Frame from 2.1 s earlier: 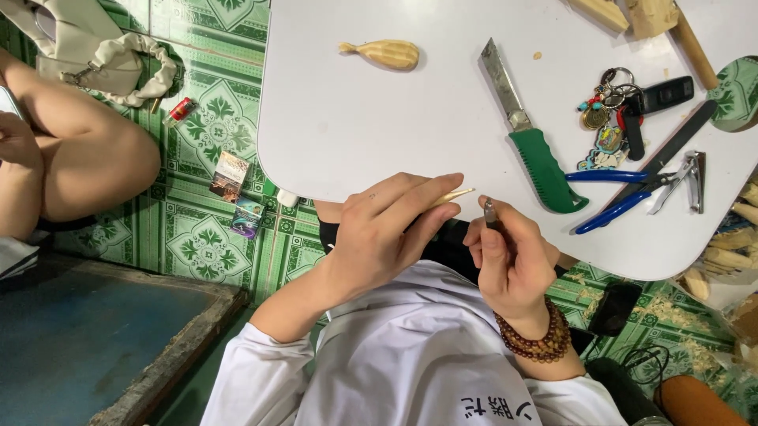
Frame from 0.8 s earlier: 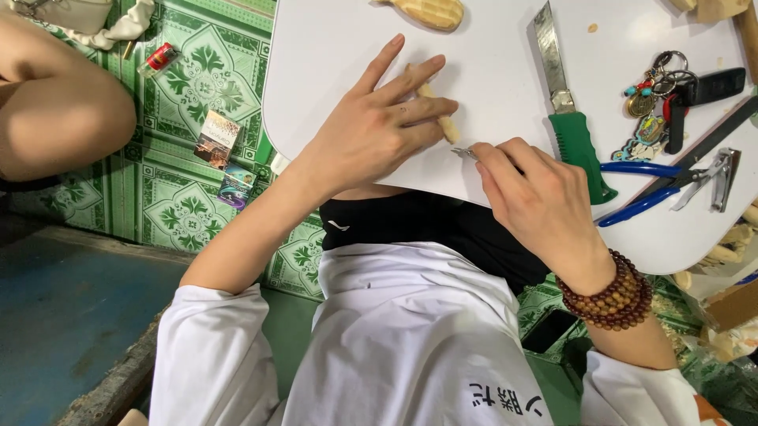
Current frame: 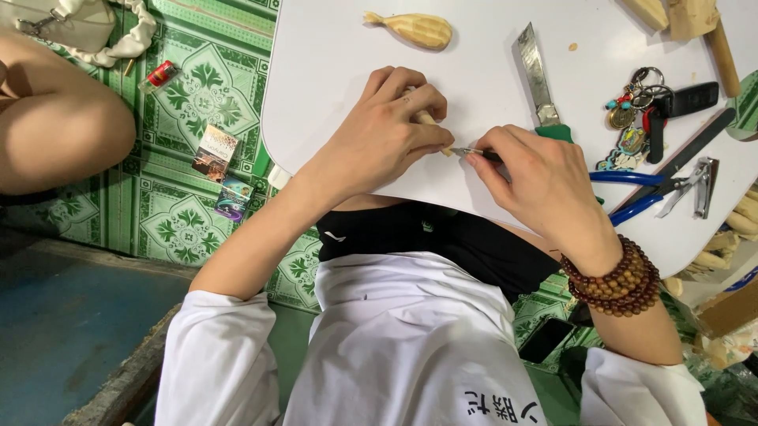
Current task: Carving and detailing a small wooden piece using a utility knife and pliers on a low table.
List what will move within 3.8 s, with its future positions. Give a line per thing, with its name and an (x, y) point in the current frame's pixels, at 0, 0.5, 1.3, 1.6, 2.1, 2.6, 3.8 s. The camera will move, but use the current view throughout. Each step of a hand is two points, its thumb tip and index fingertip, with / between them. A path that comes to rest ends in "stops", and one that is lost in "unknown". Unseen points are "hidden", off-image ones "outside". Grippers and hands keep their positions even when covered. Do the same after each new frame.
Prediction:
small dark-handled carving knife: (488, 155) (484, 157) (477, 157) (476, 157) (469, 156) (462, 157) (472, 126)
left hand: (449, 144)/(448, 144) (447, 145)/(448, 145) (448, 145)/(449, 145) (447, 145)/(448, 145) (446, 143)/(447, 144) (440, 158)/(453, 132) (452, 157)/(456, 137)
right hand: (473, 157)/(484, 156) (470, 157)/(485, 159) (465, 154)/(489, 163) (464, 154)/(488, 163) (463, 154)/(485, 169) (458, 152)/(468, 152) (472, 127)/(483, 126)

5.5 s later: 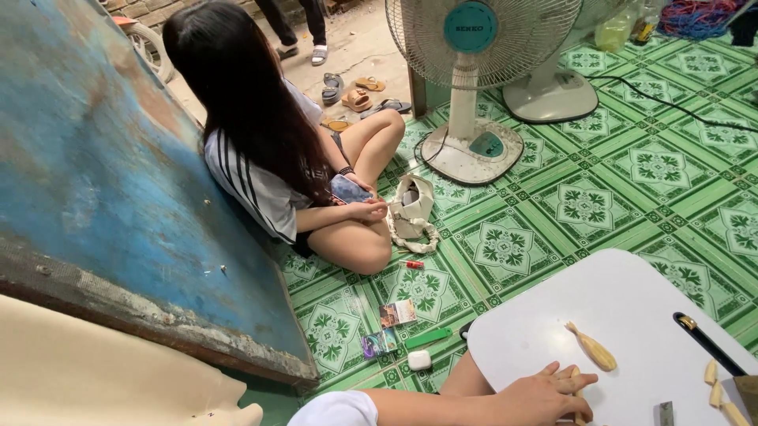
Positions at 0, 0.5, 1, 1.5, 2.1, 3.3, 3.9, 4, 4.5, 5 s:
small pale wooden stick: (577, 388) (577, 390) (578, 396) (578, 393) (575, 396) (590, 424) (603, 417) (601, 417) (602, 425) outside
left hand: outside/(586, 418) outside/(582, 410) outside/(586, 414) outside/(582, 419) outside/(568, 414) outside/(594, 417) outside/(621, 419) outside/(620, 420) outside outside

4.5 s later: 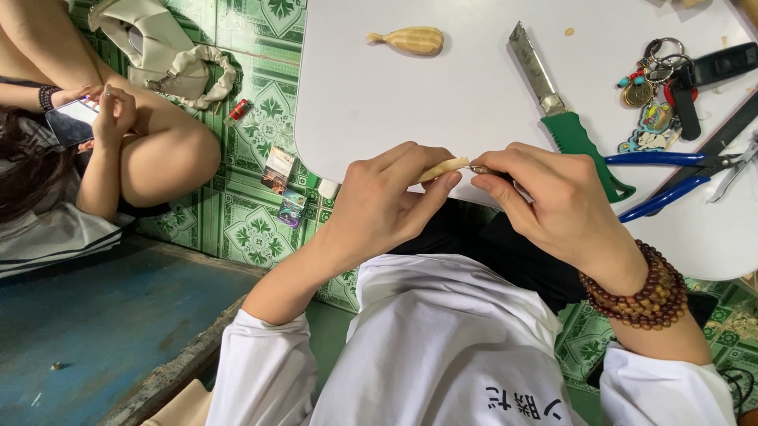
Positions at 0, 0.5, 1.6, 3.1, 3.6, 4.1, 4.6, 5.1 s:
small pale wooden stick: (437, 170) (442, 172) (450, 152) (446, 135) (450, 140) (449, 139) (451, 136) (439, 147)
small dark-handled carving knife: (497, 175) (492, 174) (491, 154) (508, 148) (501, 144) (496, 145) (498, 144) (546, 109)
left hand: (450, 173)/(452, 163) (459, 172)/(452, 162) (475, 148)/(453, 146) (462, 134)/(471, 135) (476, 136)/(478, 133) (482, 143)/(464, 146) (482, 138)/(454, 149) (483, 157)/(454, 153)
right hand: (477, 169)/(477, 172) (484, 168)/(476, 165) (497, 151)/(486, 131) (497, 144)/(493, 133) (495, 143)/(492, 137) (494, 144)/(490, 142) (496, 142)/(497, 135) (540, 109)/(543, 113)

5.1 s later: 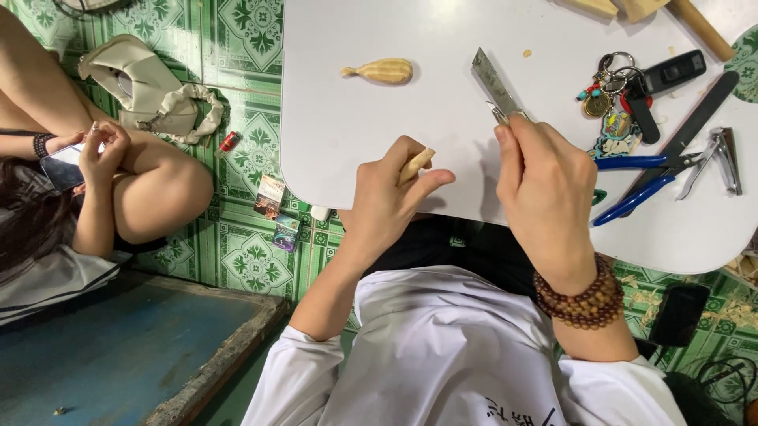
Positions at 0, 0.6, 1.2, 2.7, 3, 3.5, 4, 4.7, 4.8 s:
small pale wooden stick: (412, 167) (424, 185) (421, 181) (431, 193) (438, 201) (442, 208) stops
small dark-handled carving knife: (507, 125) (504, 176) (504, 181) (472, 199) (474, 205) (479, 214) stops
left hand: (453, 174)/(427, 171) (438, 193)/(429, 194) (430, 187)/(439, 182) (466, 203)/(419, 201) (469, 207)/(427, 204) (481, 219)/(427, 213) (476, 218)/(430, 217) (485, 219)/(429, 213) (487, 224)/(431, 214)
right hand: (500, 126)/(505, 129) (471, 186)/(473, 176) (474, 187)/(470, 181) (462, 199)/(456, 188) (470, 203)/(460, 197) (467, 214)/(465, 202) (469, 217)/(464, 205) stops

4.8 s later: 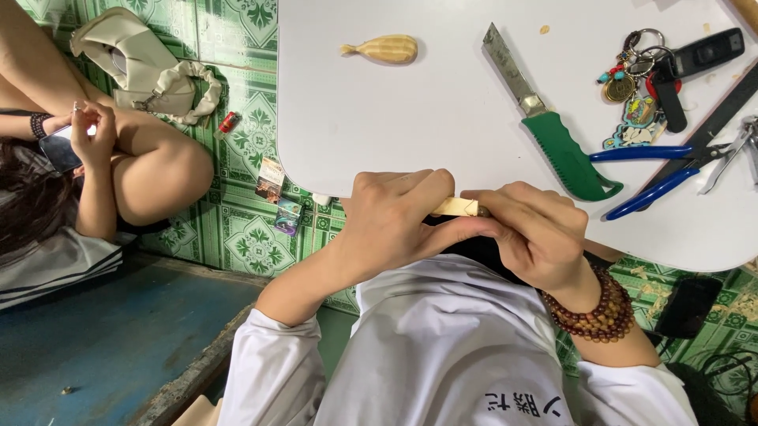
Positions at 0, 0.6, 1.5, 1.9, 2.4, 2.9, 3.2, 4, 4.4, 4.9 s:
small pale wooden stick: (449, 207) (437, 211) (454, 212) (461, 218) (465, 217) (466, 221) (463, 217) (462, 208) (458, 208) (466, 223)
small dark-handled carving knife: (488, 212) (483, 207) (494, 219) hidden hidden hidden hidden (497, 214) (494, 212) (499, 223)
left hand: (492, 224)/(433, 212) (488, 226)/(431, 227) (495, 232)/(439, 222) (498, 228)/(434, 223) (492, 224)/(445, 221) (495, 231)/(457, 223) (492, 226)/(448, 218) (484, 209)/(428, 215) (488, 214)/(431, 215) (499, 237)/(443, 225)
right hand: (477, 218)/(472, 201) (478, 213)/(472, 198) (482, 224)/(482, 211) (497, 229)/(487, 211) (497, 216)/(482, 202) (492, 234)/(481, 208) (485, 231)/(483, 205) (491, 217)/(491, 209) (484, 211)/(485, 203) (488, 236)/(480, 211)

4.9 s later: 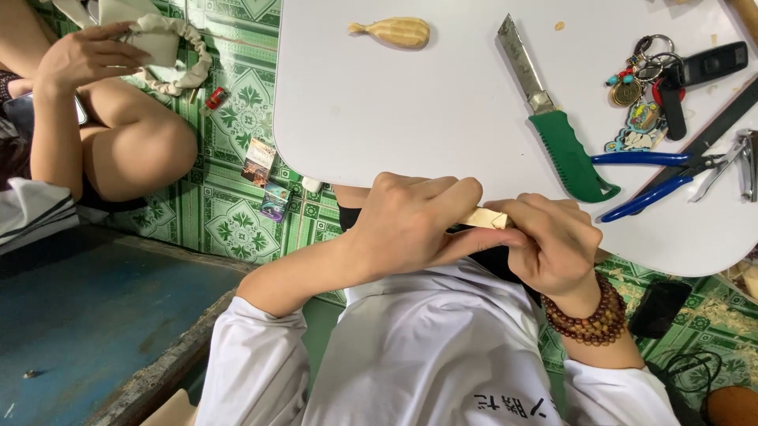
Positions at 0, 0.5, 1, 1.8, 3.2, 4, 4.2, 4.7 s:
small pale wooden stick: (478, 218) (488, 236) (474, 224) (483, 205) (509, 202) (503, 226) (506, 229) (508, 223)
small dark-handled carving knife: (508, 220) (511, 231) (514, 241) hidden (521, 214) (534, 224) (537, 226) (544, 232)
left hand: (512, 233)/(454, 219) (521, 250)/(463, 232) (514, 280)/(437, 225) (523, 231)/(454, 207) (553, 220)/(471, 207) (554, 254)/(472, 232) (557, 256)/(479, 239) (555, 272)/(464, 220)
right hand: (498, 233)/(488, 207) (515, 254)/(495, 216) (509, 254)/(506, 221) (516, 222)/(500, 209) (548, 224)/(515, 239) (544, 237)/(509, 219) (547, 237)/(511, 213) (547, 246)/(528, 214)

